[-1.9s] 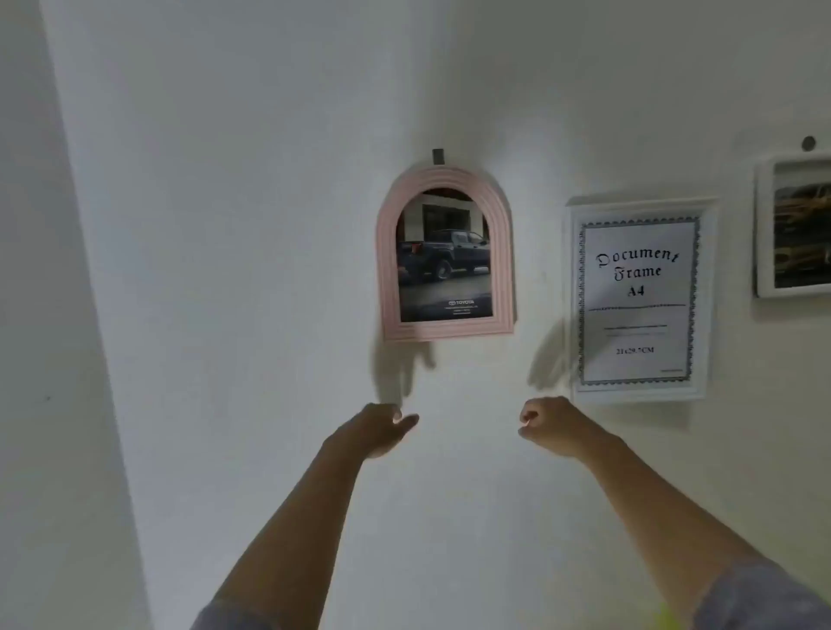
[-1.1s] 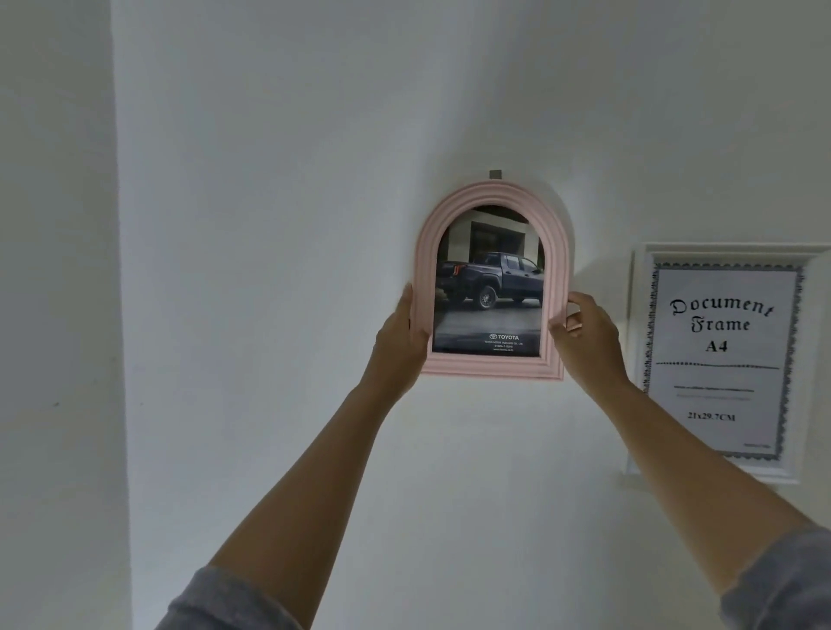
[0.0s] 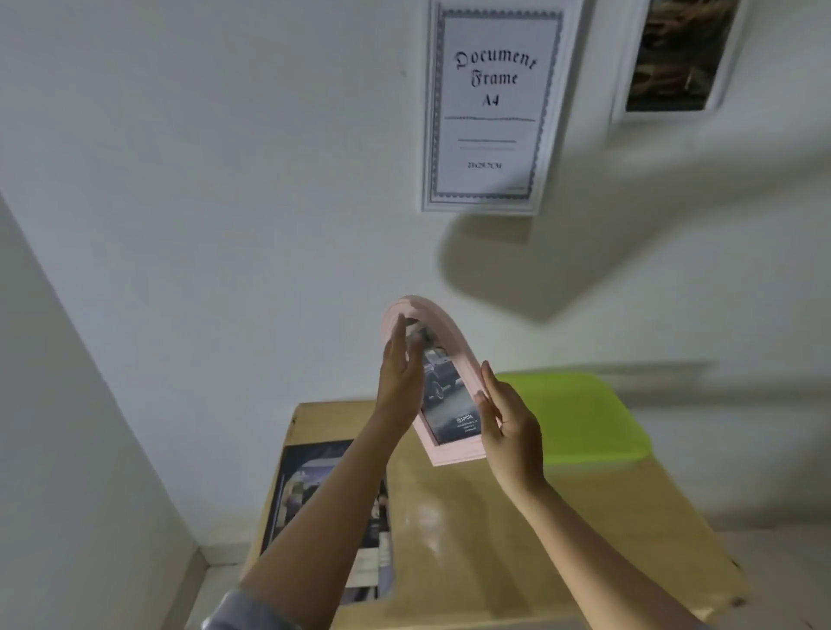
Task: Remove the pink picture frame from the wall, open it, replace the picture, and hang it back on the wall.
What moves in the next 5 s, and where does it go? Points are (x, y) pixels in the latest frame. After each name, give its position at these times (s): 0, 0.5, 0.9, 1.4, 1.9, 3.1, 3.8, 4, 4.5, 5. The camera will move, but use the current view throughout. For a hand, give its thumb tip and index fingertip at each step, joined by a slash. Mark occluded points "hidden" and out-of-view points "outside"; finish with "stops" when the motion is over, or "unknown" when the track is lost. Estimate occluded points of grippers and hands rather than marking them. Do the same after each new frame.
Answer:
pink arched picture frame: (439, 383) (443, 413) (382, 458) (440, 535) (464, 543) (465, 538) stops
brown arched backing board: hidden hidden (394, 445) (440, 531) (465, 537) (465, 538) (466, 526) (466, 525) (474, 534) (579, 556)
arched dark pickup picture with stained white back: (443, 383) hidden hidden hidden hidden hidden hidden hidden hidden (461, 537)
left hand: (418, 333)/(407, 312) (438, 371)/(425, 365) (358, 401)/(366, 405) (386, 475)/(394, 469) (417, 500)/(401, 487) (461, 614)/(401, 525) (464, 615)/(397, 527) (465, 617)/(398, 527) (466, 615)/(401, 532) (464, 623)/(401, 536)
right hand: (482, 395)/(483, 361) (468, 442)/(463, 415) (419, 476)/(412, 456) (492, 516)/(487, 505) (510, 522)/(512, 510) (446, 477)/(446, 466) (448, 466)/(442, 453) (467, 472)/(462, 448) (509, 529)/(523, 496) (618, 550)/(634, 537)

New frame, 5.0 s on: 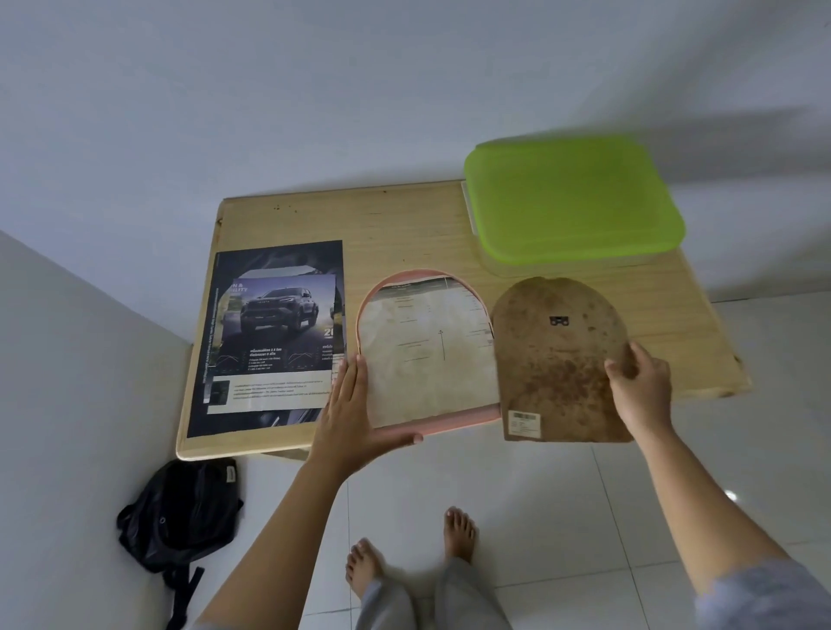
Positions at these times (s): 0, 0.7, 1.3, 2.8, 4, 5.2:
arched dark pickup picture with stained white back: (427, 352) (427, 352) (427, 352) (440, 358) (727, 348) (684, 337)
left hand: (425, 437)/(357, 353) (420, 435)/(356, 352) (416, 441)/(356, 354) (413, 430)/(360, 362) (597, 386)/(548, 337) (340, 350)/(320, 322)
right hand: (610, 356)/(631, 339) (574, 362)/(605, 346) (532, 362)/(551, 336) (473, 370)/(501, 329) (658, 367)/(661, 340) (406, 334)/(403, 306)

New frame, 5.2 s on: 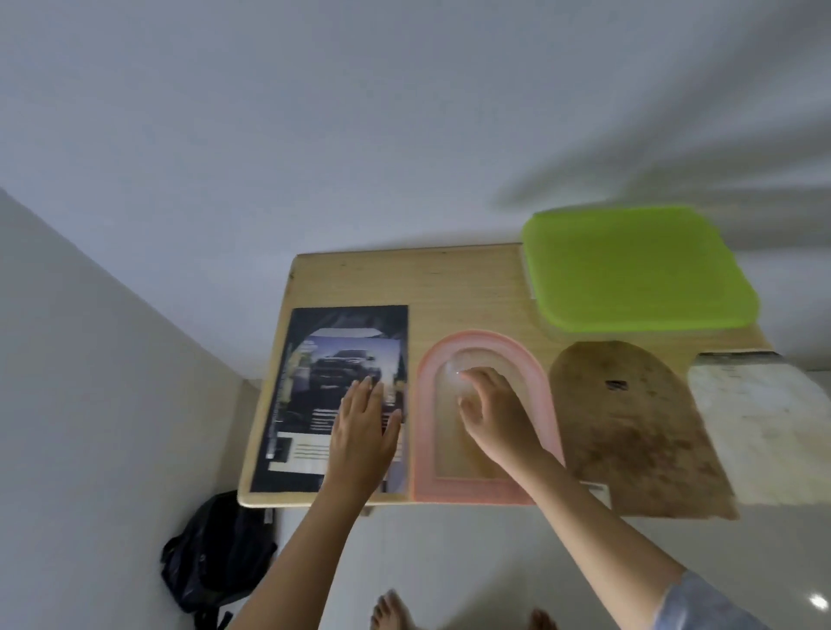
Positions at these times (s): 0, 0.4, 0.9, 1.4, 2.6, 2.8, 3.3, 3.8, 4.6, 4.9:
arched white pickup picture: (338, 379) (338, 379) (338, 379) (333, 387) (270, 389) (258, 380) (226, 380) (225, 352) (441, 353) (465, 392)
rectangular black pickup leaflet: (338, 404) (338, 404) (338, 406) (332, 399) (338, 388) (336, 389) (352, 381) stops
left hand: (398, 408)/(380, 378) (312, 433)/(294, 392) (322, 428)/(296, 390) (306, 395)/(291, 374) (230, 378)/(231, 369) (208, 376)/(207, 366) (169, 376)/(164, 366) (124, 366)/(118, 353) (412, 302)/(400, 280) (492, 305)/(472, 293)
right hand: (464, 397)/(461, 368) (372, 363)/(385, 329) (377, 358)/(380, 350) (384, 366)/(377, 358) (389, 356)/(375, 351) (373, 354)/(385, 317) (340, 395)/(340, 367) (311, 357)/(316, 344) (483, 365)/(483, 328) (503, 381)/(490, 346)

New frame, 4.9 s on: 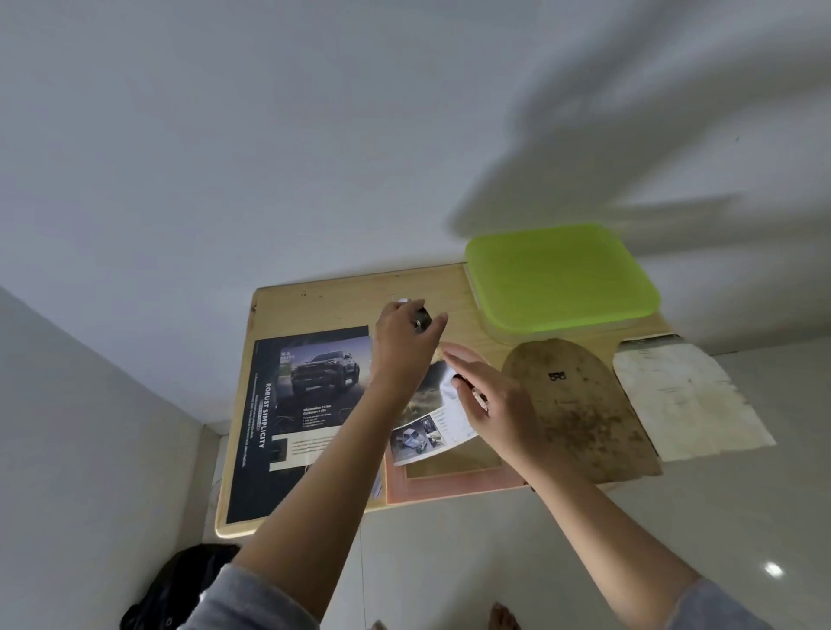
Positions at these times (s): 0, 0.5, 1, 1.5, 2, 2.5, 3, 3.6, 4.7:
brown arched backing board: (579, 413) (579, 413) (579, 413) (579, 413) (579, 413) (579, 413) (579, 413) (568, 416) (620, 424)
arched white pickup picture: (428, 392) (420, 357) (429, 390) (448, 426) (444, 420) stops
left hand: (444, 313)/(426, 305) (378, 299)/(380, 286) (365, 352)/(367, 340) (412, 404)/(398, 380) (415, 428)/(384, 397) (418, 424)/(389, 397) (586, 428)/(550, 404) (588, 432)/(552, 399) (591, 405)/(549, 370)
right hand: (460, 376)/(445, 348) (443, 365)/(429, 344) (483, 397)/(482, 375) (500, 434)/(506, 409) (464, 444)/(461, 414) (482, 434)/(475, 406) (588, 369)/(592, 346) (594, 360)/(592, 344) (670, 394)/(665, 367)

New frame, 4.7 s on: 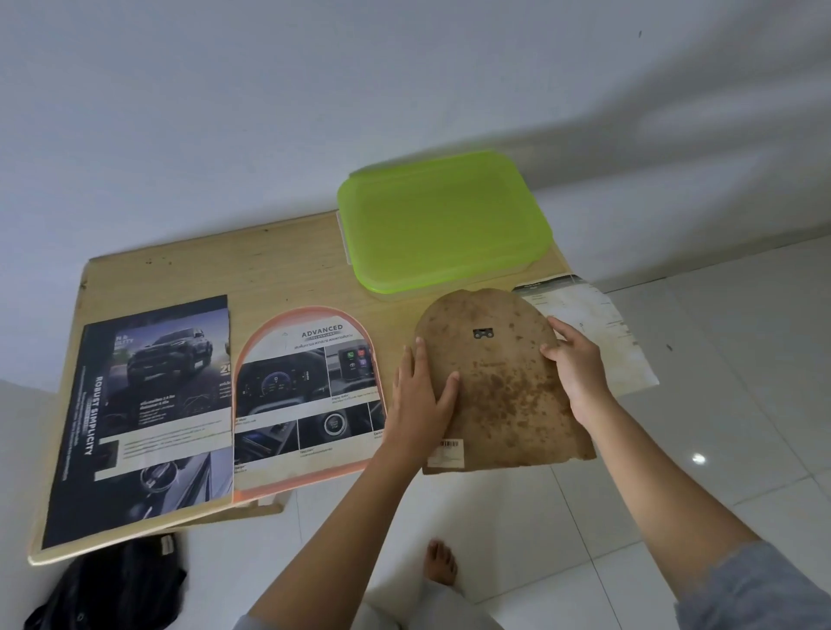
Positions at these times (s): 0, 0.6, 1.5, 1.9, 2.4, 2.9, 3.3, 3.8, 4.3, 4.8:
pink arched picture frame: (309, 403) (309, 403) (309, 403) (309, 403) (306, 395) (306, 391) (305, 389) stops
brown arched backing board: (501, 382) (314, 403) (305, 404) (303, 397) (303, 396) (303, 392) stops
left hand: (458, 369)/(418, 332) (270, 393)/(246, 370) (260, 406)/(231, 381) (259, 397)/(230, 373) (281, 433)/(232, 390) (286, 432)/(233, 393) (299, 442)/(235, 396) (273, 450)/(237, 407) (275, 446)/(238, 413) (286, 436)/(236, 418)
right hand: (547, 347)/(547, 316) (359, 362)/(370, 345) (349, 374)/(370, 343) (346, 369)/(364, 336) (343, 429)/(371, 358) (341, 426)/(376, 358) (336, 443)/(375, 357) (347, 436)/(374, 359) (347, 429)/(374, 357) (350, 400)/(369, 356)

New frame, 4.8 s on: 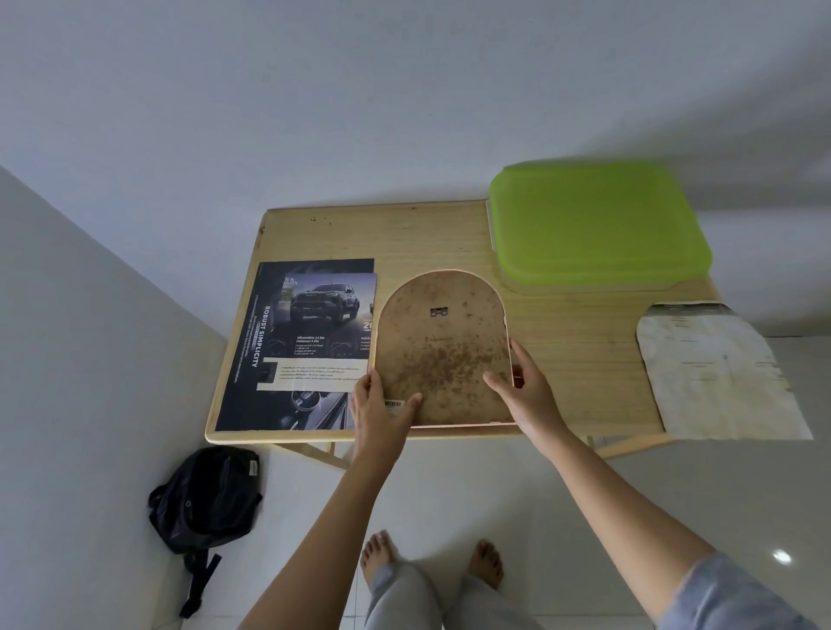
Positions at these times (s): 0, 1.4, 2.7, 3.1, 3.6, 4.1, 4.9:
pink arched picture frame: (443, 351) (332, 307) outside hidden hidden hidden hidden
arched white pickup picture: hidden (329, 298) outside hidden hidden hidden hidden
left hand: (417, 391)/(373, 366) (263, 279)/(265, 260) outside unknown
right hand: (482, 373)/(502, 338) (387, 325)/(380, 298) outside unknown

